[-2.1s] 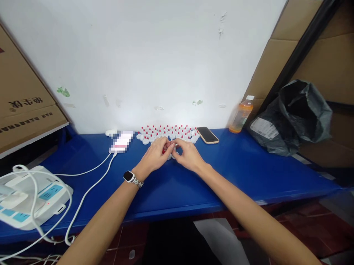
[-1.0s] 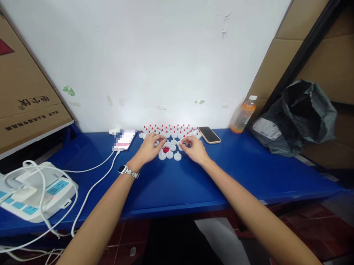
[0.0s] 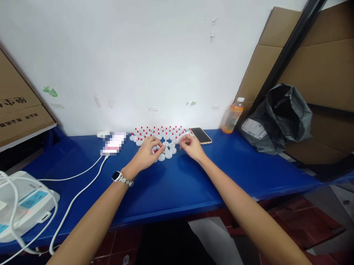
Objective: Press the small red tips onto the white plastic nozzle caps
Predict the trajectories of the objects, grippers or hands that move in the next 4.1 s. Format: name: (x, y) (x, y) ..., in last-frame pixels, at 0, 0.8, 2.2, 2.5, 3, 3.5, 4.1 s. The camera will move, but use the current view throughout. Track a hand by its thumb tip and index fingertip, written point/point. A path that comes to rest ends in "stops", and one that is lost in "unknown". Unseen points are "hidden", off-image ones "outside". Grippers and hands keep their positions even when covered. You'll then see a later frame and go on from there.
white plastic nozzle cap: (180, 142) (171, 143) (168, 145) (170, 147) (176, 143) (175, 155) (175, 155)
left hand: (165, 147)/(163, 151) (167, 141)/(164, 145) (165, 138)/(164, 149) (168, 145)/(167, 150) (158, 142)/(157, 146) (171, 157)/(169, 153) (166, 147)/(166, 149)
right hand: (179, 144)/(180, 143) (171, 144)/(169, 142) (167, 145)/(166, 143) (166, 148)/(167, 141) (176, 142)/(177, 141) (177, 154)/(175, 153) (175, 138)/(177, 138)

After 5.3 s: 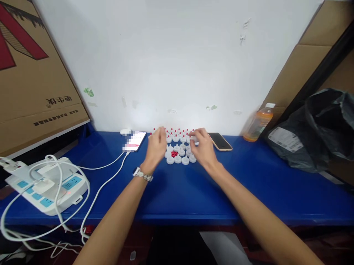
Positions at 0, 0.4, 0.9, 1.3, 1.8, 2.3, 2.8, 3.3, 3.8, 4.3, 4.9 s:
white plastic nozzle cap: (194, 139) (184, 143) hidden hidden hidden hidden hidden hidden hidden hidden hidden
white plastic nozzle cap: hidden hidden hidden (176, 138) (180, 140) (182, 141) (197, 138) (180, 142) hidden hidden hidden
white plastic nozzle cap: hidden hidden hidden hidden hidden hidden hidden hidden hidden (169, 140) (176, 140)
left hand: (166, 131)/(167, 141) (175, 147)/(176, 146) (164, 145)/(164, 148) (167, 142)/(166, 147) (178, 142)/(175, 145) (178, 139)/(178, 146) unknown
right hand: (192, 140)/(187, 137) (183, 140)/(183, 138) (176, 141)/(177, 141) (176, 135)/(177, 135) (182, 142)/(178, 137) (182, 144)/(178, 139) (194, 138)/(190, 136) (179, 137)/(178, 137) (169, 140)/(169, 141) (168, 138)/(170, 136) (177, 140)/(176, 137)

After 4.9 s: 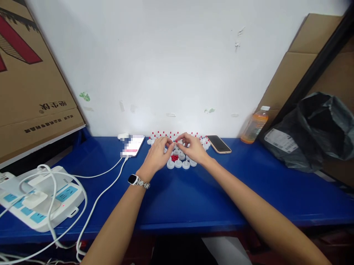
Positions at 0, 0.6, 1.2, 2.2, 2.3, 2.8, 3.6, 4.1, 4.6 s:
white plastic nozzle cap: (177, 144) (189, 140) (182, 142) hidden hidden hidden hidden hidden hidden
white plastic nozzle cap: hidden hidden hidden (171, 139) (172, 136) (181, 148) (192, 141) (174, 139) hidden
left hand: (174, 144)/(172, 146) (170, 137)/(172, 146) (169, 146)/(172, 148) (167, 147)/(167, 151) (167, 146)/(167, 150) (179, 146)/(177, 151) (172, 143)/(171, 149) (164, 142)/(164, 147) (153, 147)/(154, 151)
right hand: (178, 144)/(177, 140) (189, 143)/(185, 138) (181, 137)/(179, 136) (172, 136)/(171, 136) (173, 133)/(173, 133) (181, 151)/(177, 145) (192, 140)/(192, 139) (174, 135)/(173, 135) (164, 143)/(165, 141)

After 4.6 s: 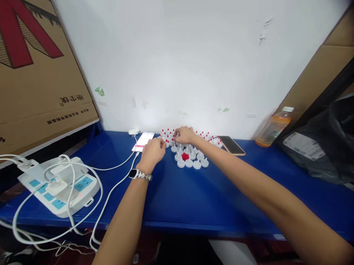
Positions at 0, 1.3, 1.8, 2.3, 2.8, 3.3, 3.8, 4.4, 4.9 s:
white plastic nozzle cap: (174, 141) (191, 144) (191, 147) (207, 141) (197, 146) hidden hidden hidden hidden
white plastic nozzle cap: hidden hidden hidden hidden hidden hidden hidden (166, 144) (190, 144)
left hand: (164, 144)/(164, 148) (187, 139)/(189, 148) (189, 142)/(186, 149) (177, 139)/(173, 147) (181, 148)/(181, 149) (180, 154)/(181, 155) (176, 152)/(179, 151) (160, 146)/(161, 147) (188, 143)/(185, 145)
right hand: (174, 140)/(175, 139) (192, 145)/(186, 142) (192, 146)/(188, 146) (206, 141)/(203, 139) (197, 141)/(196, 141) (187, 141)/(185, 142) (183, 137)/(181, 138) (165, 142)/(167, 141) (189, 145)/(187, 140)

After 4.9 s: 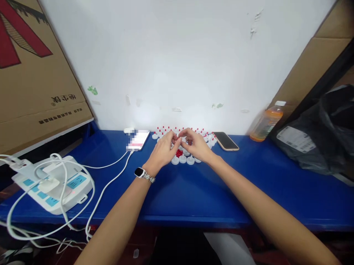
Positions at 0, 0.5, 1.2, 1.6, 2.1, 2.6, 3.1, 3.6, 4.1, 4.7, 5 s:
white plastic nozzle cap: (182, 140) (200, 135) (193, 147) hidden hidden hidden hidden hidden hidden hidden hidden
white plastic nozzle cap: hidden hidden hidden (163, 143) (173, 135) (183, 142) (181, 139) (197, 135) (187, 137) hidden hidden
left hand: (180, 139)/(177, 142) (176, 138)/(175, 144) (165, 141)/(165, 142) (165, 144)/(166, 139) (177, 138)/(174, 133) (181, 141)/(180, 145) (176, 133)/(178, 143) (164, 131)/(164, 141) (175, 144)/(177, 146) (170, 149)/(172, 152) (163, 149)/(165, 151)
right hand: (181, 142)/(180, 136) (197, 137)/(196, 134) (193, 141)/(192, 143) (176, 135)/(176, 136) (176, 133)/(176, 134) (182, 146)/(178, 139) (180, 141)/(176, 140) (192, 137)/(187, 137) (186, 135)/(186, 134) (172, 131)/(171, 132) (167, 137)/(168, 139)

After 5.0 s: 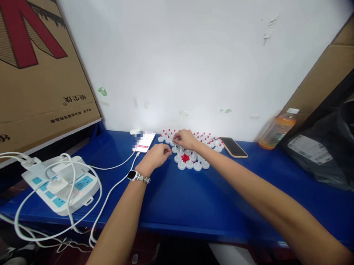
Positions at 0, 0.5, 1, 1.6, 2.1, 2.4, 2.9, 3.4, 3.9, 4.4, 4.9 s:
white plastic nozzle cap: hidden (175, 138) (177, 138) (195, 150) (194, 145) (211, 140) (200, 148) hidden hidden hidden hidden
white plastic nozzle cap: hidden hidden hidden hidden hidden hidden hidden hidden (168, 140) (173, 137) (191, 147)
left hand: (170, 152)/(172, 154) (173, 149)/(172, 152) (175, 150)/(172, 153) (194, 150)/(190, 151) (190, 141)/(190, 150) (178, 137)/(178, 149) (179, 143)/(179, 146) (164, 153)/(167, 154) (166, 152)/(169, 153) (166, 147)/(167, 151) (189, 145)/(185, 152)
right hand: (174, 140)/(174, 142) (174, 136)/(175, 135) (177, 135)/(178, 136) (193, 152)/(192, 145) (194, 148)/(188, 144) (208, 143)/(203, 139) (199, 145)/(198, 145) (173, 150)/(173, 151) (169, 139)/(170, 139) (171, 136)/(171, 136) (189, 150)/(186, 146)

